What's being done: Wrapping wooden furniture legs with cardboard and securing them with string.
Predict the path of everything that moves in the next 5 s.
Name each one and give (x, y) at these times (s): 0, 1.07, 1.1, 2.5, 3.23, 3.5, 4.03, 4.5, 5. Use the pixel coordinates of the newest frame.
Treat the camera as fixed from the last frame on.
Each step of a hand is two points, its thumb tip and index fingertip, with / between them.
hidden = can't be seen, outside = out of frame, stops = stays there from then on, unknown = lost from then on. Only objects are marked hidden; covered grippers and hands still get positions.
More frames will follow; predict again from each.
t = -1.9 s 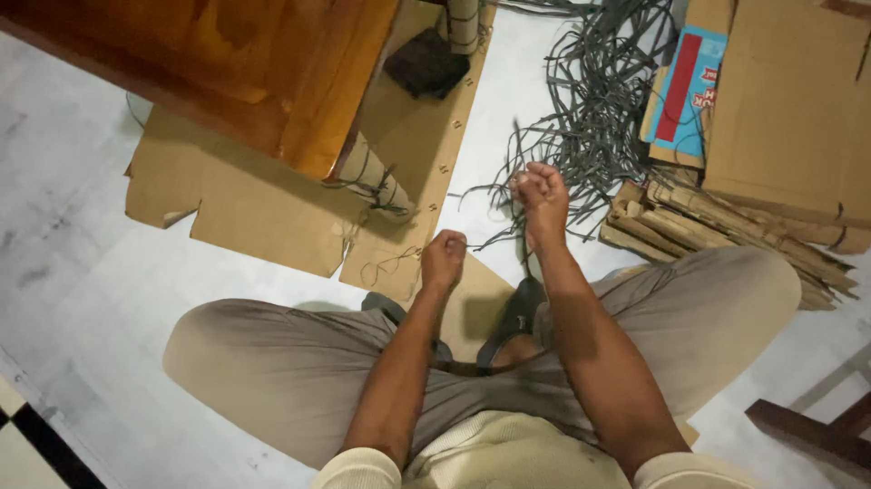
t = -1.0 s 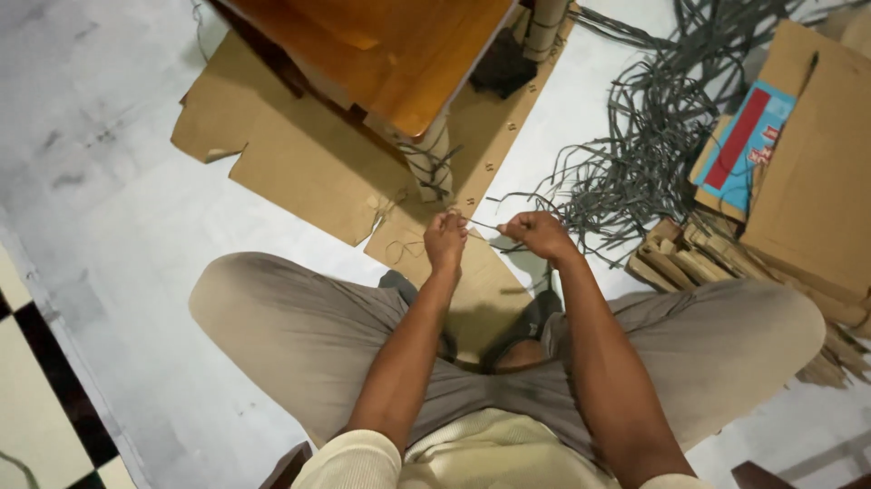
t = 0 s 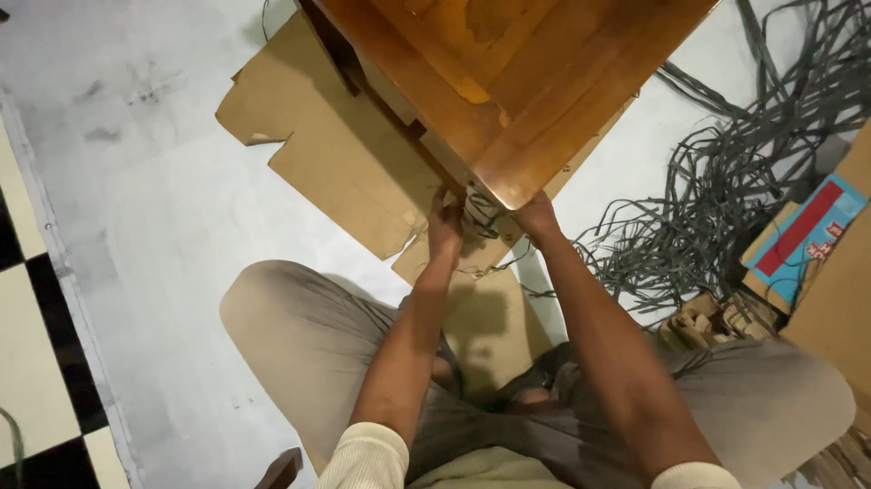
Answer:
dark raffia string piece: (501, 211) (486, 214) (487, 214) (486, 216) stops
left hand: (455, 205)/(447, 183) (460, 221)/(457, 214) (462, 222)/(458, 215) (491, 217)/(482, 218) (487, 228)/(483, 231) (486, 233)/(481, 231) (486, 228)/(483, 232) (479, 242)/(479, 238) (466, 225)/(466, 222)
right hand: (519, 195)/(518, 197) (508, 211)/(502, 208) (507, 213)/(502, 208) (498, 231)/(492, 227) (481, 245)/(480, 249) (496, 230)/(498, 228) (486, 227)/(489, 223) stops

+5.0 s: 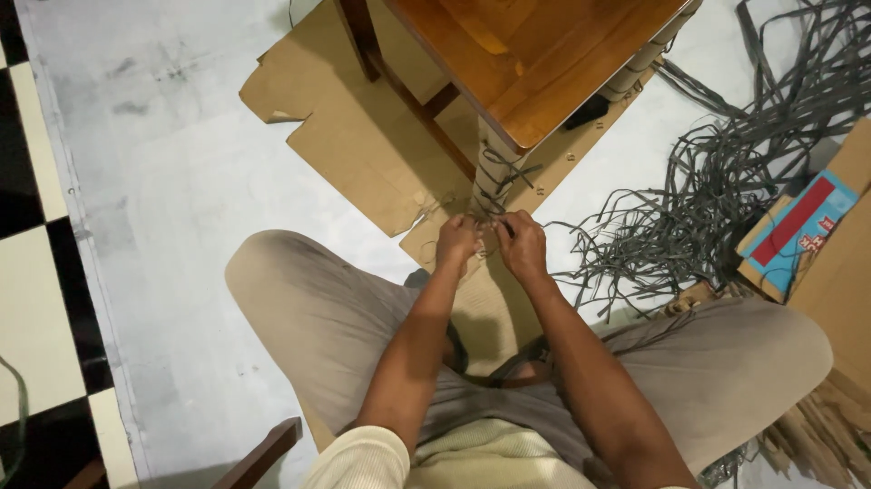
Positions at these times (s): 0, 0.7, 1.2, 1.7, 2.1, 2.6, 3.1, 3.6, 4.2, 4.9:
left hand: (473, 221)/(473, 219) (474, 228)/(476, 228) (471, 228)/(474, 230) (481, 225)/(481, 220) (488, 225)/(485, 224) (482, 227)/(479, 224) (470, 223)/(469, 227) (470, 231)/(466, 240) (471, 233)/(474, 244) (479, 222)/(479, 225)
right hand: (495, 225)/(496, 221) (494, 225)/(496, 220) (494, 224)/(494, 220) (495, 225)/(495, 223) (498, 228)/(498, 224) (504, 228)/(500, 222) (519, 214)/(518, 216) (516, 214)/(515, 217) (501, 226)/(499, 222) (491, 226)/(494, 222)

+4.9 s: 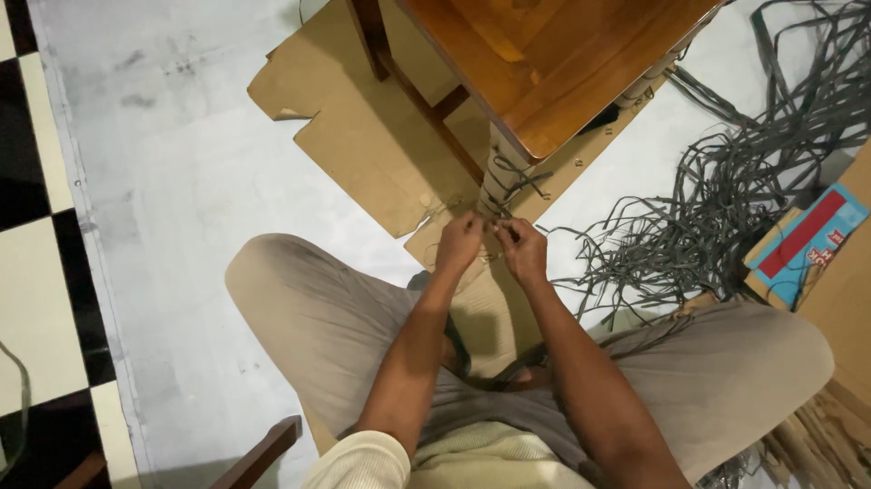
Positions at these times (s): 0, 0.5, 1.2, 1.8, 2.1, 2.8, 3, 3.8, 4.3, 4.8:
left hand: (482, 225)/(482, 228) (484, 221)/(481, 218) (486, 216)/(484, 223) (482, 226)/(483, 229) (486, 223)/(482, 226) (470, 225)/(469, 223) (470, 226)/(472, 224) (496, 219)/(487, 217) (516, 249)/(515, 244) (541, 279)/(542, 277)
right hand: (494, 229)/(497, 225) (495, 228)/(494, 224) (504, 227)/(500, 227) (497, 231)/(494, 225) (495, 236)/(493, 226) (518, 216)/(520, 216) (517, 215)/(517, 213) (545, 212)/(546, 196) (574, 261)/(575, 255) (604, 283)/(609, 276)

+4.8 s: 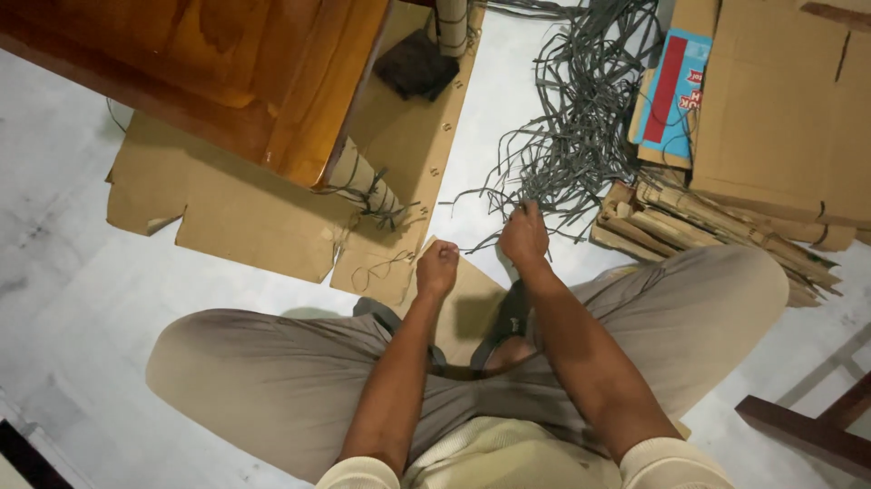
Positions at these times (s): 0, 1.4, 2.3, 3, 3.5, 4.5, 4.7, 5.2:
dark raffia string piece: (524, 204) (500, 208) (440, 232) (405, 248) (418, 175) (408, 229) (406, 238) (380, 247)
left hand: (454, 253)/(456, 250) (452, 251)/(452, 247) (434, 233)/(439, 230) (390, 246)/(392, 247) (336, 221)/(332, 220) (348, 227)/(343, 216) (351, 228)/(353, 237) (355, 262)/(361, 261)
right hand: (510, 226)/(513, 215) (484, 216)/(493, 213) (444, 241)/(441, 244) (422, 247)/(420, 250) (429, 181)/(427, 185) (394, 210)/(399, 211) (393, 213)/(403, 215) (390, 239)/(391, 231)

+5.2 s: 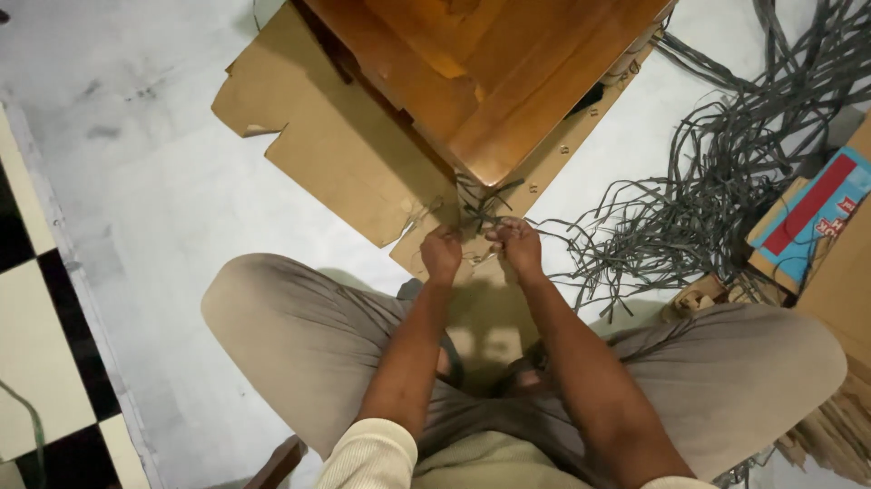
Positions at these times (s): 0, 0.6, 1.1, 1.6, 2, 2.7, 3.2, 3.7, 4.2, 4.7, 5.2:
dark raffia string piece: (483, 231) (480, 239) (477, 244) (473, 248) (479, 243) (476, 243) (471, 239) (477, 231) (475, 234) (474, 240) (472, 227)
left hand: (451, 234)/(456, 235) (461, 240)/(460, 242) (473, 247)/(465, 243) (477, 246)/(473, 247) (479, 248)/(474, 245) (471, 252)/(471, 250) (464, 241)/(462, 249) (470, 234)/(467, 228) (457, 234)/(463, 234) (469, 247)/(465, 251) (450, 236)/(450, 230)
right hand: (499, 229)/(502, 222) (488, 256)/(483, 251) (485, 264)/(479, 256) (471, 274)/(465, 269) (484, 250)/(482, 243) (479, 245)/(480, 247) (474, 247)/(474, 244) (484, 236)/(482, 234) (485, 236)/(484, 242) (484, 245)/(488, 246) (498, 225)/(501, 223)

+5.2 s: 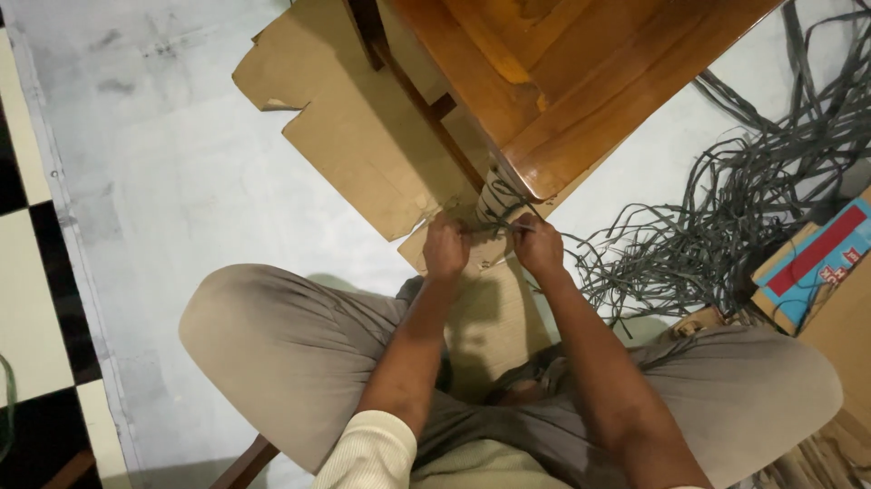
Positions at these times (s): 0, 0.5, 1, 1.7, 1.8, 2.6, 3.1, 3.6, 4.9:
left hand: (466, 236)/(466, 230) (468, 240)/(461, 232) (480, 249)/(475, 252) (468, 234)/(468, 236) (469, 240)/(472, 242) (481, 233)/(479, 232) (479, 232)/(477, 233) (477, 235)/(477, 238) (481, 235)/(479, 241)
right hand: (515, 230)/(518, 228) (524, 226)/(525, 227) (499, 249)/(495, 242) (493, 243)/(495, 248) (493, 243)/(496, 250) (495, 238)/(498, 240) (493, 243)/(495, 244) (492, 241)/(496, 245) (502, 240)/(498, 240)

